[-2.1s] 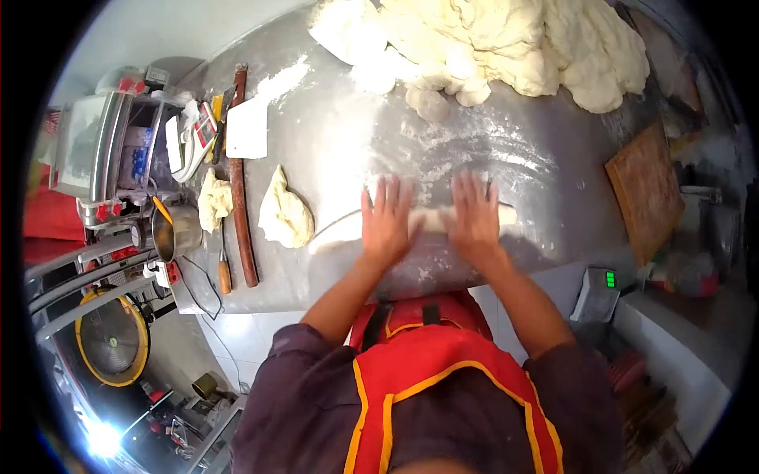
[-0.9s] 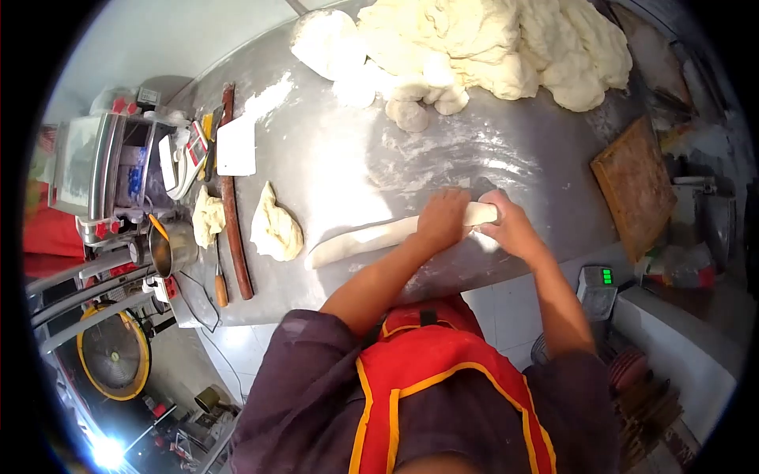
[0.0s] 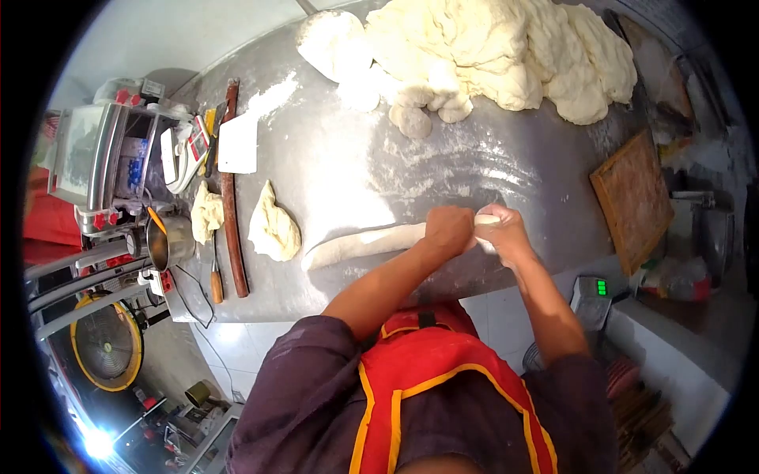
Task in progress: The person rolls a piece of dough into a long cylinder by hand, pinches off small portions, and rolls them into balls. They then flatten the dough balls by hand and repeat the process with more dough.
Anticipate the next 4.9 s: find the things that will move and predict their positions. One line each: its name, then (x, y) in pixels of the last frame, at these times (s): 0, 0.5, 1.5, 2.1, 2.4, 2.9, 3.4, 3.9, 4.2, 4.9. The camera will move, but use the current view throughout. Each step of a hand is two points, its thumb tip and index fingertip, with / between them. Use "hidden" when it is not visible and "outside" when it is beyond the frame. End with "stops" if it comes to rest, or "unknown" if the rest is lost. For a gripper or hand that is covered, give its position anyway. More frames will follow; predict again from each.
long dough cylinder: (401, 237) (384, 237) (387, 243) (373, 242) (373, 240) (373, 241) (371, 241) (370, 244) (371, 246) (353, 243)
left hand: (465, 234)/(462, 230) (463, 225)/(451, 203) (453, 242)/(446, 236) (443, 235)/(431, 214) (442, 233)/(432, 212) (441, 232)/(433, 212) (427, 237)/(419, 218) (432, 240)/(423, 230) (430, 239)/(422, 238) (407, 234)/(397, 215)
right hand: (475, 230)/(475, 222) (473, 150)/(482, 132) (455, 241)/(455, 233) (496, 140)/(500, 134) (484, 130)/(487, 124) (523, 146)/(527, 147) (551, 241)/(553, 236) (425, 240)/(429, 223) (428, 238)/(428, 229) (433, 174)/(443, 151)

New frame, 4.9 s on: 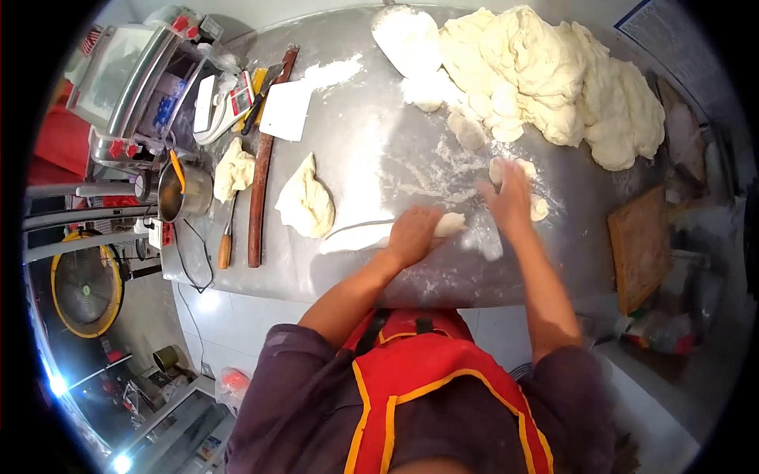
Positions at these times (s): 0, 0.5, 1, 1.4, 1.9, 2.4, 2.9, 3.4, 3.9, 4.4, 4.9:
left hand: (444, 236)/(438, 216) (457, 247)/(448, 243) (445, 239)/(436, 213) (437, 242)/(431, 222) (438, 246)/(426, 242) (413, 239)/(402, 217) (433, 244)/(428, 238) (433, 242)/(421, 220) (423, 246)/(414, 226) (419, 244)/(413, 242) (390, 238)/(375, 214)
right hand: (481, 185)/(494, 165) (456, 241)/(460, 232) (506, 209)/(517, 198) (439, 235)/(444, 217) (435, 250)/(437, 237) (464, 180)/(476, 162) (432, 246)/(435, 231) (476, 228)/(483, 209) (418, 238)/(422, 220) (419, 243)/(419, 236) (435, 180)/(446, 160)

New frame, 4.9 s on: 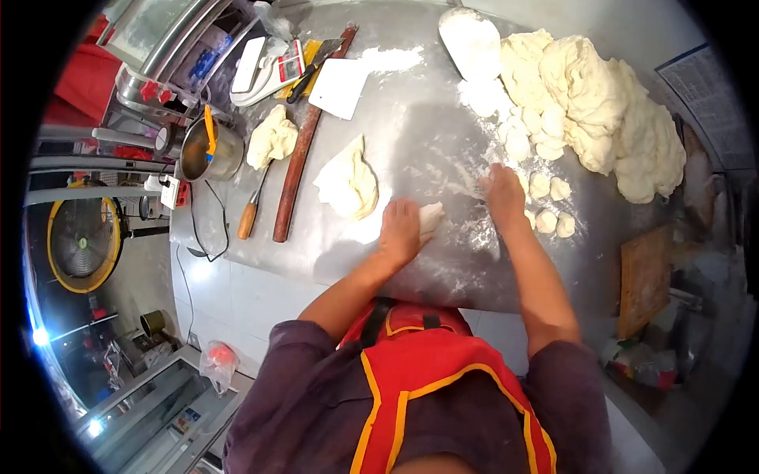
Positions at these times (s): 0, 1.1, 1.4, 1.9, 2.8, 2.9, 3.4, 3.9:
long dough cylinder: (419, 220) (434, 227) (424, 225) (438, 230) (407, 216) (420, 216) (442, 234) (443, 245)
small dough portion: hidden (516, 226) (498, 212) (503, 220) stops
left hand: (429, 233)/(419, 207) (452, 238)/(437, 221) (429, 238)/(418, 217) (442, 241)/(436, 233) (414, 231)/(404, 205) (419, 234)/(416, 207) (441, 243)/(435, 230) (433, 251)/(427, 250)
right hand: (481, 184)/(493, 167) (501, 235)/(505, 220) (491, 223)/(505, 205) (437, 239)/(442, 223) (455, 183)/(468, 163) (442, 207)/(453, 182) (439, 242)/(440, 228) (439, 254)/(440, 246)

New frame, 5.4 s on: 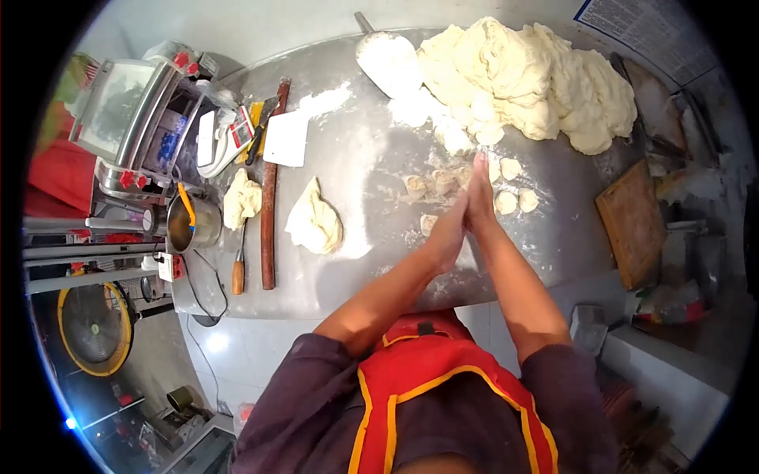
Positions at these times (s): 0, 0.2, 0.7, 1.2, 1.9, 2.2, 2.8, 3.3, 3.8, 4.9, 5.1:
long dough cylinder: hidden hidden hidden hidden hidden (411, 236) (431, 215) (408, 226) (409, 217) (430, 241) (445, 249)
left hand: (458, 191)/(475, 189) (437, 159)/(460, 164) (449, 181)/(463, 189) (469, 218)/(478, 222) (454, 252)/(451, 267) (418, 230)/(421, 236) (425, 209)/(432, 215) (419, 218)/(422, 226) (404, 213)/(408, 215) (426, 235)/(430, 238) (438, 246)/(440, 249)
right hand: (476, 162)/(477, 157) (447, 200)/(460, 167) (476, 182)/(466, 172) (476, 186)/(484, 172) (485, 196)/(482, 196) (474, 172)/(476, 170) (429, 220)/(427, 209) (448, 176)/(447, 171) (402, 222)/(403, 212) (423, 249)/(425, 234) (440, 250)/(441, 245)

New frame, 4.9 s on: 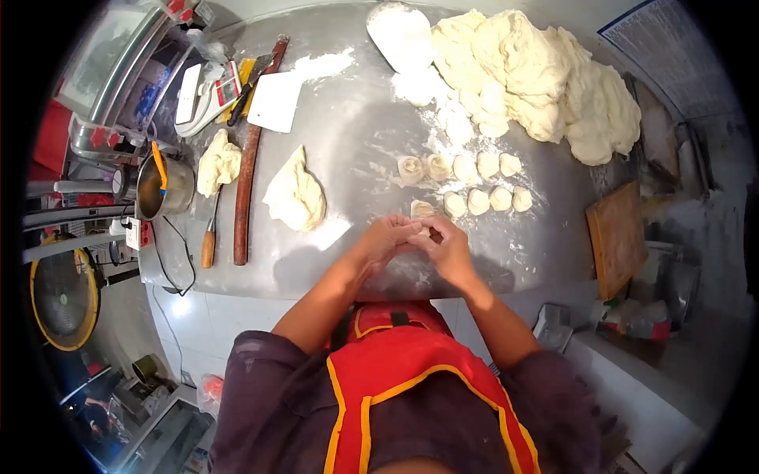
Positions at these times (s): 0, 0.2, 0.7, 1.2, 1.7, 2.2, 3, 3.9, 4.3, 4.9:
long dough cylinder: (422, 231) (437, 241) (429, 239) (451, 238) (447, 243) (463, 228) (467, 222) (462, 213) (493, 211) hidden
left hand: (420, 224)/(423, 227) (431, 238)/(431, 240) (438, 235)/(437, 234) (447, 232)/(447, 234) (458, 242)/(454, 243) (460, 222)/(460, 224) (471, 219)/(466, 221) (470, 212)/(467, 214) (491, 209)/(490, 213) (519, 164)/(516, 160)
right hand: (414, 238)/(418, 223) (432, 242)/(432, 236) (459, 204)/(457, 202) (449, 241)/(449, 232) (494, 201)/(494, 192) (457, 235)/(459, 218) (504, 202)/(507, 195) (490, 165)/(491, 162) (492, 216)/(493, 208) (532, 200)/(534, 201)

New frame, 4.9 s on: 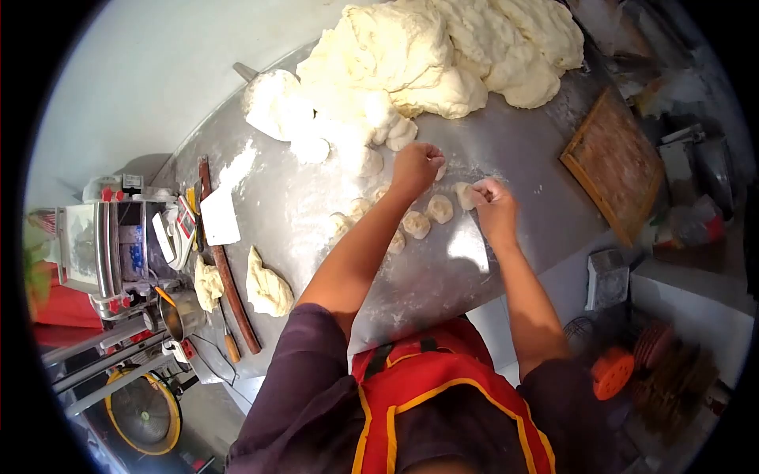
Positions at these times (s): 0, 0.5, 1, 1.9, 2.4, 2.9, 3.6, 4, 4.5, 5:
left hand: (440, 162)/(436, 158) (430, 162)/(425, 156) (294, 128)/(285, 116) (357, 199)/(359, 189) (386, 225)/(395, 218) (355, 256)/(359, 256) (455, 198)/(463, 187) (344, 209)/(332, 190) (344, 197)/(324, 178) (370, 198)/(340, 177)
right hand: (472, 194)/(476, 192) (463, 190)/(471, 192) (512, 231)/(512, 224) (494, 237)/(492, 229) (483, 253)/(481, 246) (472, 255)/(469, 248) (483, 251)/(480, 244) (466, 189)/(470, 164) (423, 169)/(427, 141) (373, 183)/(363, 150)

